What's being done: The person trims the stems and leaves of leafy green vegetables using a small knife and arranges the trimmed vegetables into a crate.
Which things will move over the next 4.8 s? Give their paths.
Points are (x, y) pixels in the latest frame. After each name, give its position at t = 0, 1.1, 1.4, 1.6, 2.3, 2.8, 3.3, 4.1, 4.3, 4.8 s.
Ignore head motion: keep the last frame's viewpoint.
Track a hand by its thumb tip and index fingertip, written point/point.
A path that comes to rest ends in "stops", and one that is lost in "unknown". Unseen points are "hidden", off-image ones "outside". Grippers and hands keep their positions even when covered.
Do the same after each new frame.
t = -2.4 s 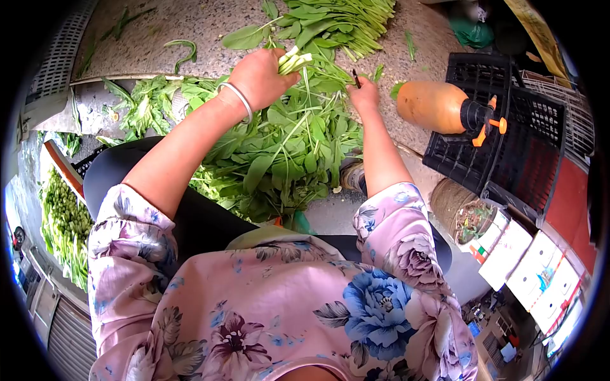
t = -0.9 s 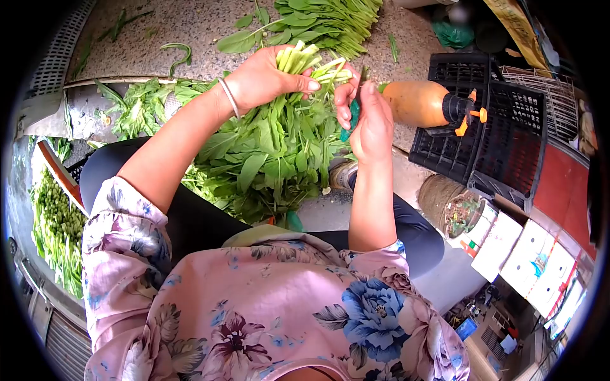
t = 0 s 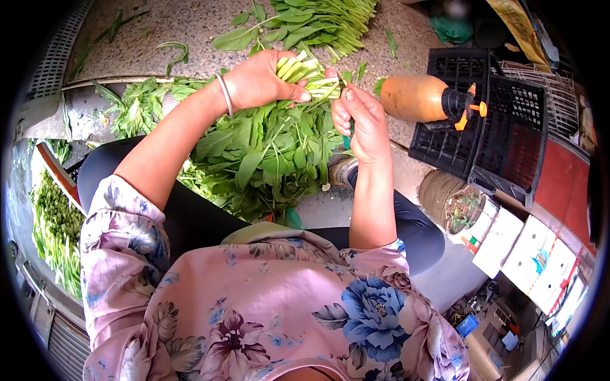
small knife with green handle: (347, 107) (365, 98) (348, 108) (353, 99) (336, 107) (344, 107) (329, 110) (344, 104) (347, 104) (333, 110)
bunch of leafy greens: (290, 78) (281, 58) (278, 57) (283, 67) (286, 75) (290, 87) (281, 102) (291, 92) (296, 88) (291, 83)
leafy green sprig: (319, 90) (321, 84) (313, 119) (306, 107) (297, 127) (303, 113) hidden hidden hidden hidden
left hand: (310, 96)/(308, 86) (306, 70)/(303, 56) (296, 69)/(292, 57) (300, 82)/(300, 68) (290, 90)/(296, 74) (297, 104)/(296, 92) (289, 118)/(287, 89) (297, 97)/(298, 76) (308, 104)/(307, 89) (309, 95)/(305, 82)
right hand: (348, 89)/(330, 77) (353, 80)/(348, 77) (329, 105)/(331, 93) (329, 94)/(332, 80) (318, 107)/(317, 104) (320, 104)/(320, 92) (314, 89)/(311, 93) (323, 104)/(326, 98) (332, 94)/(328, 90) (335, 90)/(321, 79)

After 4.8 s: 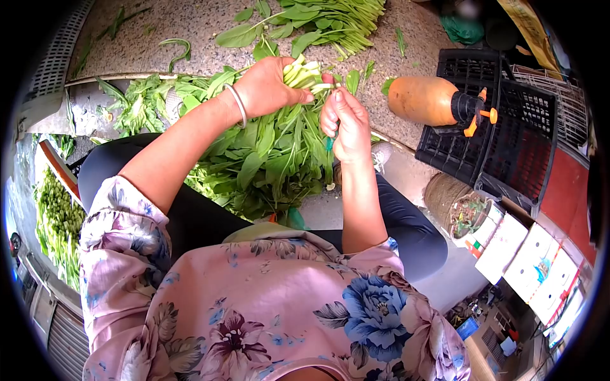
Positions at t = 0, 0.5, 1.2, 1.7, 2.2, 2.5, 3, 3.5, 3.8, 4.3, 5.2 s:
small knife with green handle: (335, 112) (336, 121) (341, 109) (332, 105) (347, 57) (341, 75) (359, 104) (335, 110) (338, 112) (359, 54) (354, 68)
bunch of leafy greens: (293, 84) (293, 86) (281, 67) (287, 88) (290, 78) (296, 87) (313, 97) (297, 78) (297, 85) (298, 96) (295, 98)
leafy green stalk: hidden hidden hidden hidden (335, 52) (325, 64) (329, 107) (318, 82) hidden hidden hidden
left hand: (311, 97)/(307, 83) (310, 104)/(308, 92) (303, 76)/(297, 65) (306, 104)/(306, 89) (299, 92)/(292, 86) (303, 104)/(293, 88) (320, 107)/(317, 90) (319, 92)/(317, 77) (314, 101)/(311, 90) (312, 111)/(301, 95) (308, 117)/(297, 95)
right hand: (338, 92)/(324, 79) (330, 100)/(323, 84) (329, 93)/(328, 90) (317, 92)/(311, 90) (339, 61)/(343, 60) (327, 76)/(331, 78) (336, 105)/(337, 102) (338, 90)/(322, 97) (338, 91)/(330, 84) (352, 58)/(362, 47) (341, 68)/(357, 60)

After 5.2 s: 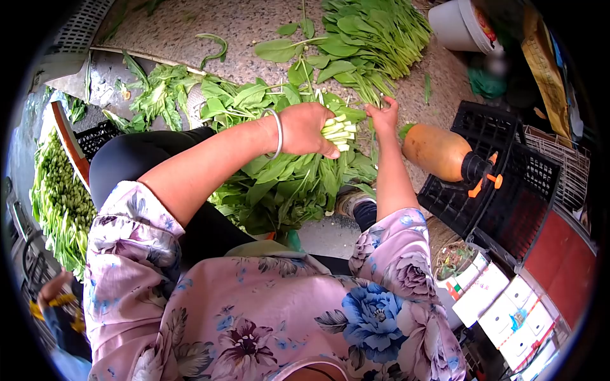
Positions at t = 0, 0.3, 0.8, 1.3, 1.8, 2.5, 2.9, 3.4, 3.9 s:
small knife with green handle: (379, 107) (376, 104) (376, 122) (413, 126) (446, 198) (475, 194) (463, 184) (458, 182) (462, 188)
bunch of leafy greens: (328, 137) (328, 136) (332, 137) (338, 120) (391, 199) (385, 200) (403, 167) (404, 175) (401, 188)
small handful of leafy greens: (368, 91) (365, 91) (367, 94) (385, 103) (419, 178) (425, 176) (426, 137) (431, 140) (435, 152)
left hand: (337, 160)/(329, 133) (336, 157)/(328, 132) (336, 157)/(329, 134) (348, 141)/(335, 120) (388, 216)/(398, 197) (397, 235)/(400, 212) (405, 188)/(414, 166) (413, 201)/(418, 180) (408, 221)/(413, 192)
right hand: (367, 105)/(384, 100) (363, 104)/(376, 98) (374, 93)/(374, 97) (400, 110)/(400, 110) (425, 185)/(428, 175) (479, 173)/(457, 162) (463, 195)/(461, 159) (458, 193)/(459, 161) (461, 200)/(463, 166)

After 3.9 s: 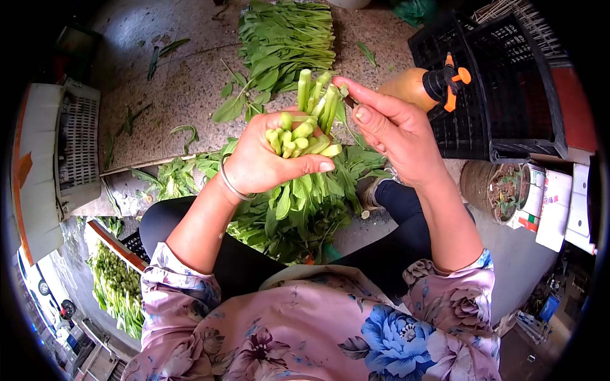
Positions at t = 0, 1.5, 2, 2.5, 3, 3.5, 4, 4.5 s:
small knife with green handle: (352, 103) (378, 140) (376, 110) (333, 114) (328, 113) (326, 122) (320, 122) (335, 105)
bunch of leafy greens: (299, 148) (314, 167) (312, 155) (308, 144) (307, 144) (304, 151) stops
small handful of leafy greens: (317, 98) (340, 133) (330, 116) (312, 105) (311, 105) (311, 108) stops
left hand: (330, 170)/(320, 143) (330, 188)/(328, 167) (331, 177)/(325, 158) (318, 158)/(313, 137) (325, 160)/(318, 139) (329, 169)/(324, 147) (321, 165)/(315, 147) (321, 167)/(313, 152)
right hand: (355, 114)/(340, 87) (386, 141)/(356, 125) (380, 124)/(362, 101) (337, 127)/(327, 108) (331, 124)/(322, 108) (333, 134)/(321, 103) (327, 134)/(315, 115) (333, 116)/(325, 90)

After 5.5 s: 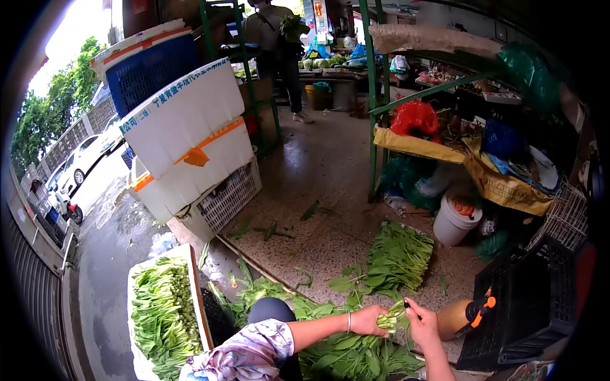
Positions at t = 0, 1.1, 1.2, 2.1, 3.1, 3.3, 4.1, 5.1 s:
small knife with green handle: (408, 307) (423, 299) (430, 302) (437, 291) (455, 300) (463, 293) (431, 298) (427, 302)
bunch of leafy greens: (385, 324) (382, 305) (382, 304) (390, 305) (386, 301) (386, 308) (386, 309) (381, 307)
left hand: (385, 336)/(388, 325) (395, 314)/(398, 302) (394, 314)/(396, 301) (404, 312)/(409, 299) (398, 307)/(399, 298) (397, 319)/(397, 311) (398, 317)/(398, 307) (391, 316)/(392, 304)
right hand: (408, 311)/(407, 299) (419, 290)/(417, 284) (430, 290)/(424, 285) (426, 289)/(423, 292) (457, 283)/(451, 286) (452, 287)/(448, 293) (416, 297)/(413, 302) (407, 303)/(407, 305)

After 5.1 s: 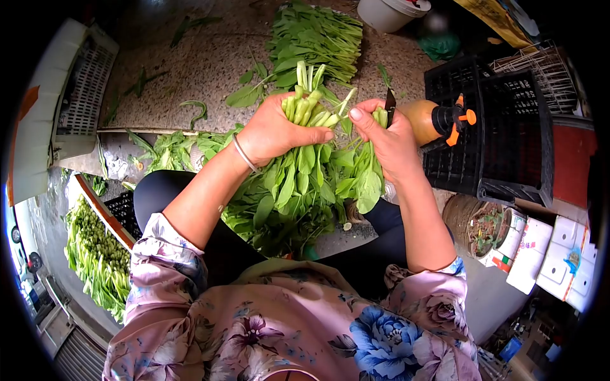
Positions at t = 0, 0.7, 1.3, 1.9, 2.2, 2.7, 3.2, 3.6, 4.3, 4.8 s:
small knife with green handle: (390, 109) (384, 116) (380, 123) (386, 98) (391, 87) (378, 106) (366, 102) (362, 106) (353, 123) (412, 138)
bunch of leafy greens: (305, 126) (303, 129) (303, 136) (342, 126) (347, 121) (334, 147) (308, 137) (320, 145) (324, 158) (317, 141)
left hand: (328, 139)/(325, 115) (328, 141)/(325, 118) (321, 157)/(319, 137) (358, 143)/(350, 122) (357, 149)/(354, 126) (342, 174)/(346, 154) (334, 121)/(335, 110) (348, 133)/(353, 110) (354, 172)/(360, 130) (326, 160)/(342, 133)
right hand: (353, 111)/(353, 115) (370, 105)/(339, 103) (355, 121)/(346, 118) (365, 83)/(359, 87) (354, 89)/(353, 81) (351, 92)/(344, 102) (335, 102)/(332, 105) (345, 97)/(328, 108) (333, 124)/(349, 111) (434, 97)/(408, 87)

